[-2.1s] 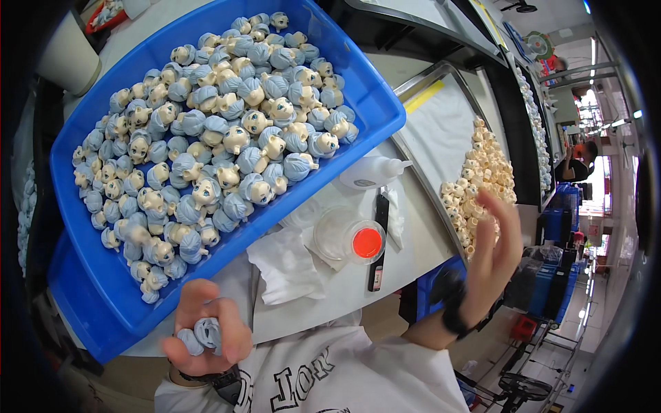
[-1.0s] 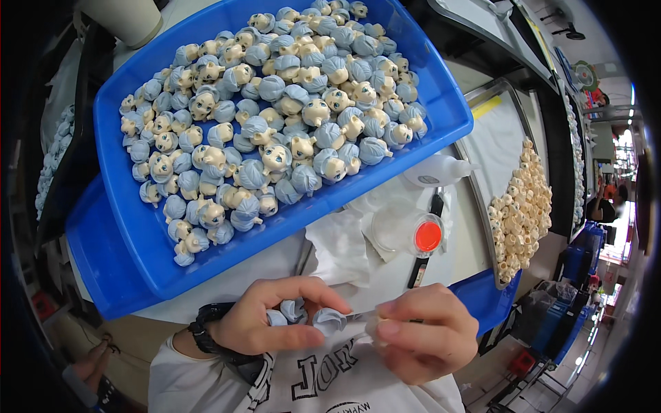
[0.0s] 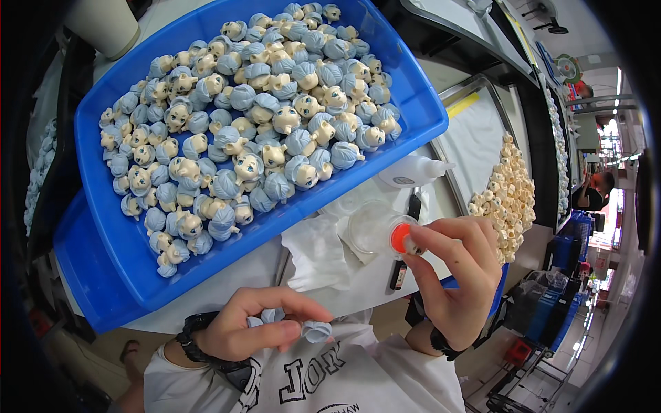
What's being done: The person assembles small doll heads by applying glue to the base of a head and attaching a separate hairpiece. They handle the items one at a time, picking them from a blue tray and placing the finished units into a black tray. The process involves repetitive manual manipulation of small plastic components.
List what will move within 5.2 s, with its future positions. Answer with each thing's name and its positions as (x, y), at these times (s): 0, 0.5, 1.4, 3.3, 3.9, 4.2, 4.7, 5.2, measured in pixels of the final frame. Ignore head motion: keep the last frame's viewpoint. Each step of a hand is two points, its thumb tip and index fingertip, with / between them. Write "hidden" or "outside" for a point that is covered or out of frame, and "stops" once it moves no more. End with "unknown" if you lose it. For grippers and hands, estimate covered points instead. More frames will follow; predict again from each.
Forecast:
cream doll head: (411, 245) (415, 249) (313, 324) hidden hidden hidden hidden hidden
cream doll head: hidden hidden hidden (332, 334) (409, 243) (415, 251) (367, 332) (310, 326)
light blue doll hairpiece: (316, 331) (313, 318) (311, 326) hidden hidden hidden hidden hidden
light blue doll hairpiece: hidden hidden hidden (278, 319) (284, 320) (295, 312) (300, 310) (305, 320)
left hand: (294, 334)/(322, 317) (298, 324)/(318, 301) (298, 332)/(300, 275) (285, 349)/(304, 326) (292, 350)/(308, 309) (302, 336)/(318, 282) (290, 312)/(314, 278) (296, 316)/(309, 302)
right hand: (416, 259)/(421, 234) (411, 267)/(429, 244) (319, 337)/(316, 302) (354, 348)/(350, 336) (414, 261)/(418, 233) (414, 267)/(425, 245) (355, 330)/(381, 322) (326, 339)/(319, 316)

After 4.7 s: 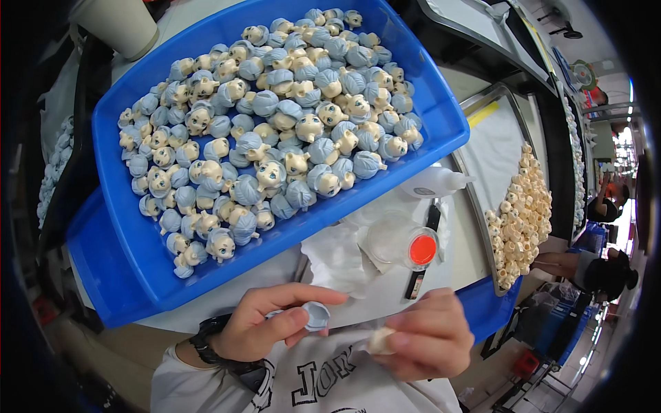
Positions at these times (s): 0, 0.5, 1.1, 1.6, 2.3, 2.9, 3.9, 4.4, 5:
cream doll head: (380, 341) (324, 333) (335, 345) (213, 303) hidden hidden hidden hidden hidden
cream doll head: hidden hidden hidden hidden (500, 257) (434, 313) (445, 289) (325, 344) (333, 341)
light blue doll hairpiece: (315, 316) (319, 327) (331, 346) (213, 303) hidden hidden hidden hidden hidden
left hand: (305, 318)/(330, 285) (312, 322)/(324, 309) (318, 349)/(335, 289) (204, 326)/(273, 302) (325, 369)/(359, 346) (319, 354)/(350, 332) (310, 358)/(331, 317) (299, 337)/(317, 323) (314, 335)/(320, 324)
right hand: (369, 339)/(395, 332) (339, 345)/(334, 323) (322, 357)/(336, 322) (435, 323)/(466, 285) (492, 262)/(506, 254) (419, 318)/(437, 310) (421, 295)/(445, 291) (335, 349)/(337, 341) (337, 346)/(343, 338)

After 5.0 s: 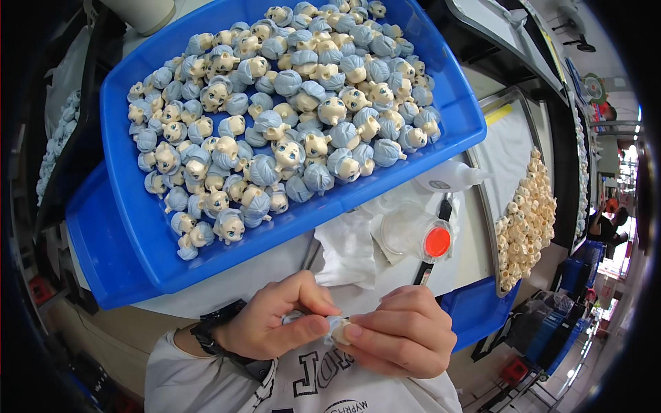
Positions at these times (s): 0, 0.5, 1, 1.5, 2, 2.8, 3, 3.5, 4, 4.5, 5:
cream doll head: (342, 331) (329, 319) (336, 340) hidden hidden hidden hidden hidden hidden hidden hidden
cream doll head: hidden hidden hidden hidden hidden (460, 272) (443, 247) (442, 250) (430, 305) (337, 317) (320, 314)
light blue doll hairpiece: (334, 330) (325, 320) (333, 341) hidden hidden hidden hidden hidden hidden hidden hidden
light blue doll hairpiece: (292, 318) (296, 322) (300, 325) (309, 331) (317, 337) (324, 301) (328, 315) (331, 299) (332, 311) (331, 313) (314, 316)
left hand: (323, 325)/(329, 313) (328, 288)/(335, 309) (326, 345)/(326, 331) (203, 306)/(255, 253) (319, 363)/(340, 340) (324, 321)/(349, 280) (328, 332)/(350, 291) (316, 313)/(341, 282) (315, 314)/(335, 289) (319, 304)/(333, 284) (310, 285)/(326, 242)
right hand: (345, 336)/(354, 328) (320, 326)/(333, 291) (329, 345)/(343, 319) (485, 262)/(515, 238) (505, 237)/(509, 226) (447, 287)/(467, 272) (446, 264)/(455, 239) (440, 264)/(454, 246) (420, 304)/(441, 301) (348, 329)/(346, 314) (312, 324)/(325, 294)

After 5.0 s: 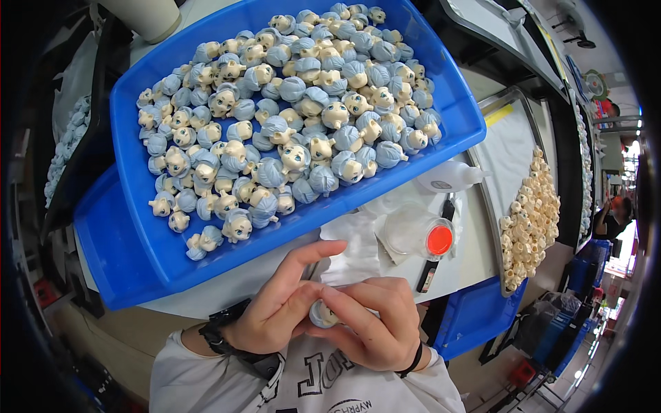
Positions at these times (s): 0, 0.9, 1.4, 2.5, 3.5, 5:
cream doll head: (326, 312) (292, 201) hidden hidden hidden hidden
light blue doll hairpiece: (321, 314) (289, 202) hidden hidden hidden hidden
black bin of hairpieces: (72, 129) (72, 129) (68, 115) (60, 131) (62, 130) hidden
left hand: (317, 284)/(333, 242) (110, 352)/(134, 307) (44, 204)/(51, 191) (27, 229)/(20, 202) (46, 236)/(52, 222) unknown
right hand: (319, 323)/(332, 291) (311, 241)/(315, 181) (225, 326)/(183, 284) (74, 115)/(100, 78) (76, 67)/(87, 49) (54, 183)/(46, 139)

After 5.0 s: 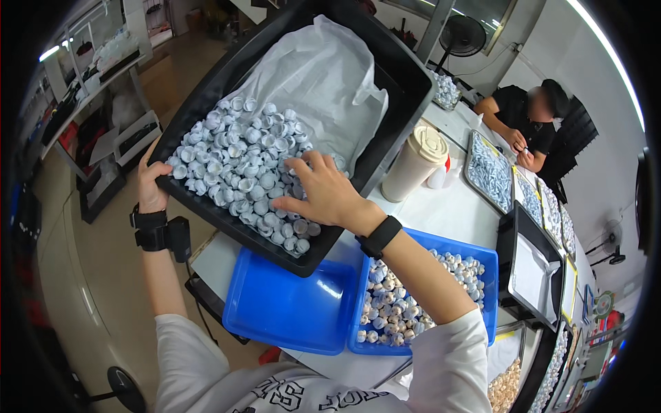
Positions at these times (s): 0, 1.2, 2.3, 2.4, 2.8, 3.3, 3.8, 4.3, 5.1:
black bin of hairpieces: (289, 134) (289, 137) (283, 137) (282, 137) (282, 138) (281, 135) (277, 140) (285, 141) (283, 142)
handful of light blue hairpieces: hidden hidden (298, 182) (296, 179) (271, 289) (302, 297) stops
left hand: (164, 165)/(169, 134) (164, 138)/(167, 140) (163, 135)/(166, 137) (164, 134)/(166, 137) (166, 131)/(167, 135) (165, 135)/(165, 138) (167, 131)/(167, 135) (168, 127)/(171, 127) (163, 133)/(162, 138)
right hand: (281, 205)/(292, 163) (285, 208)/(286, 164) (294, 190)/(286, 169) (294, 189)/(285, 169) (291, 289)/(274, 281) (241, 201)/(243, 152) (252, 190)/(248, 155) (263, 217)/(247, 197) (261, 218)/(247, 198)

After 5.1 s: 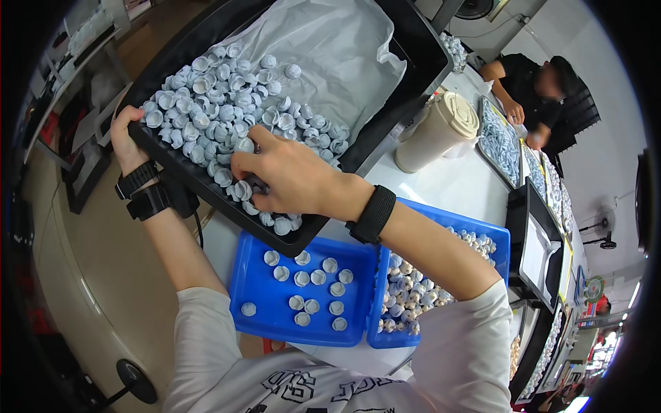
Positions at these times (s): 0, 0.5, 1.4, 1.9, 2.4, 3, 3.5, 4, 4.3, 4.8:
black bin of hairpieces: (284, 103) (280, 105) (276, 106) (283, 89) (283, 66) (319, 92) (287, 74) (270, 79) (267, 80) (282, 98)
small shallow blue tray: (302, 291) (302, 291) (302, 291) (302, 291) (302, 291) (302, 291) (302, 291) (300, 281) (293, 268) (290, 272)
handful of light blue hairpieces: (257, 180) (270, 173) (328, 279) stops
left hand: (136, 106)/(136, 112) (140, 104)/(138, 108) (138, 101)/(138, 100) (134, 108)/(140, 102) (121, 144)/(122, 139) (225, 187)/(243, 197) (249, 211)/(254, 219) (250, 239)/(249, 223) (235, 235)/(236, 225) (224, 211)/(222, 197)
right hand: (262, 199)/(243, 176) (277, 196)/(259, 173) (354, 184)/(362, 203) (338, 148)/(340, 150) (384, 59)/(384, 58) (401, 29)/(404, 22) (381, 22)/(386, 16) (365, 13)/(376, 9) stops

